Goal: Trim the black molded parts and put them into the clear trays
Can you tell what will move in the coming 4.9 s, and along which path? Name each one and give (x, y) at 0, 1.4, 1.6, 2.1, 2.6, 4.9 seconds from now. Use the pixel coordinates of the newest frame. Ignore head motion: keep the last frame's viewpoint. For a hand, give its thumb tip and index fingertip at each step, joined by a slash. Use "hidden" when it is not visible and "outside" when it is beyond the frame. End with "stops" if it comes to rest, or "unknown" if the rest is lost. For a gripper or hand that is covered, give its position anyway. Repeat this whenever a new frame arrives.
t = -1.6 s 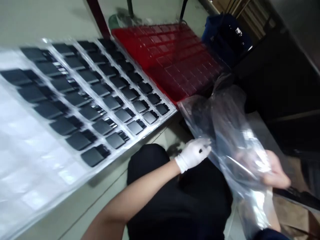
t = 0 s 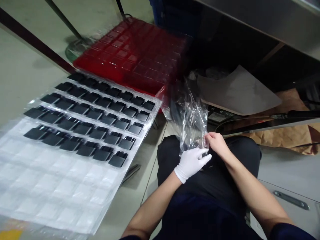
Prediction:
clear plastic bag: (189, 120) (191, 115) (190, 117) (189, 114) (187, 119) (207, 161)
left hand: (205, 152)/(206, 151) (196, 135)/(191, 139) (205, 140)/(197, 145) (202, 148)/(194, 150) (195, 139)/(191, 145) (227, 200)/(221, 198)
right hand: (205, 135)/(204, 141) (203, 136)/(199, 143) (200, 140)/(200, 149) (194, 144)/(198, 146) (200, 138)/(201, 146) (188, 147)/(186, 141)

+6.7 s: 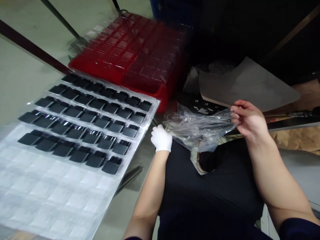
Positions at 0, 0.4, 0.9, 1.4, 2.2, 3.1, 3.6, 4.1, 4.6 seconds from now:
clear plastic bag: (199, 127) (195, 130) (194, 129) (202, 152) (219, 124) (204, 139) (206, 137) (200, 132) (187, 127)
left hand: (167, 133)/(163, 128) (195, 126)/(191, 121) (173, 130)/(175, 129) (181, 163)/(185, 167) (189, 125)/(187, 122) (202, 171)/(207, 176) (190, 137)/(193, 138) (186, 139)/(188, 137) (164, 128)/(164, 126)
right hand: (229, 106)/(233, 105) (198, 129)/(195, 120) (221, 130)/(222, 131) (226, 156)/(215, 152) (252, 99)/(255, 102) (197, 136)/(193, 129) (209, 145)/(201, 142) (221, 142)/(218, 138) (210, 121)/(207, 123)

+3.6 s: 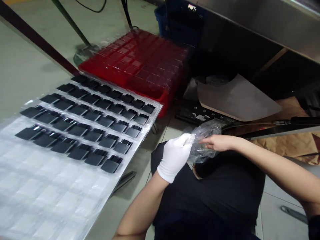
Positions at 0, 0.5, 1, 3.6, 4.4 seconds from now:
clear plastic bag: (204, 140) (198, 134) (186, 130) (198, 144) (172, 109)
white paper sheet: (238, 100) (238, 100) (238, 100) hidden (220, 133)
left hand: (190, 138)/(192, 140) (187, 138)/(188, 138) (167, 128)/(167, 127) (200, 147)/(194, 154) (177, 107)/(185, 117)
right hand: (206, 148)/(199, 145) (217, 145)/(214, 142) (207, 126)/(204, 129) unknown

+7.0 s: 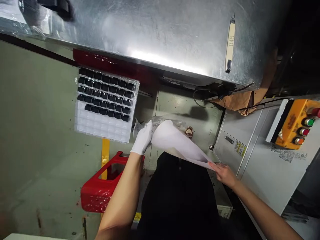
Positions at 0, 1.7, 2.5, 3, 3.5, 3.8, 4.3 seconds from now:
clear plastic bag: (150, 125) (161, 143) (154, 162) (180, 135) (196, 141) (196, 144) (199, 138)
white paper sheet: (178, 142) hidden (181, 165) (202, 163) (209, 168) (204, 161) (200, 140)
left hand: (150, 122)/(155, 125) (191, 158)/(189, 160) (185, 177)/(183, 183) (174, 165)/(174, 164) (182, 162)/(179, 160) (179, 163)/(180, 161) (179, 152)/(177, 154)

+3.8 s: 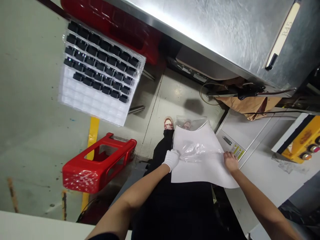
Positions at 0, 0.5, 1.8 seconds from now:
clear plastic bag: (196, 140) (202, 136) (194, 126)
white paper sheet: (201, 159) (201, 138) (195, 126)
left hand: (176, 157)/(177, 155) (178, 146)/(175, 147) (165, 136)/(164, 138)

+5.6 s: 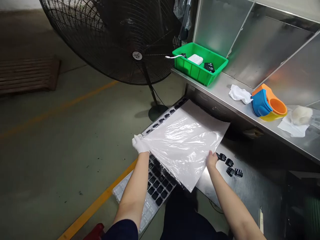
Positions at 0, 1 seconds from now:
clear plastic bag: (182, 143) (180, 136)
white paper sheet: (186, 141) (182, 133)
left hand: (135, 134)/(140, 137) (168, 128)/(165, 125)
right hand: (209, 148)/(210, 152) (207, 141)/(209, 144)

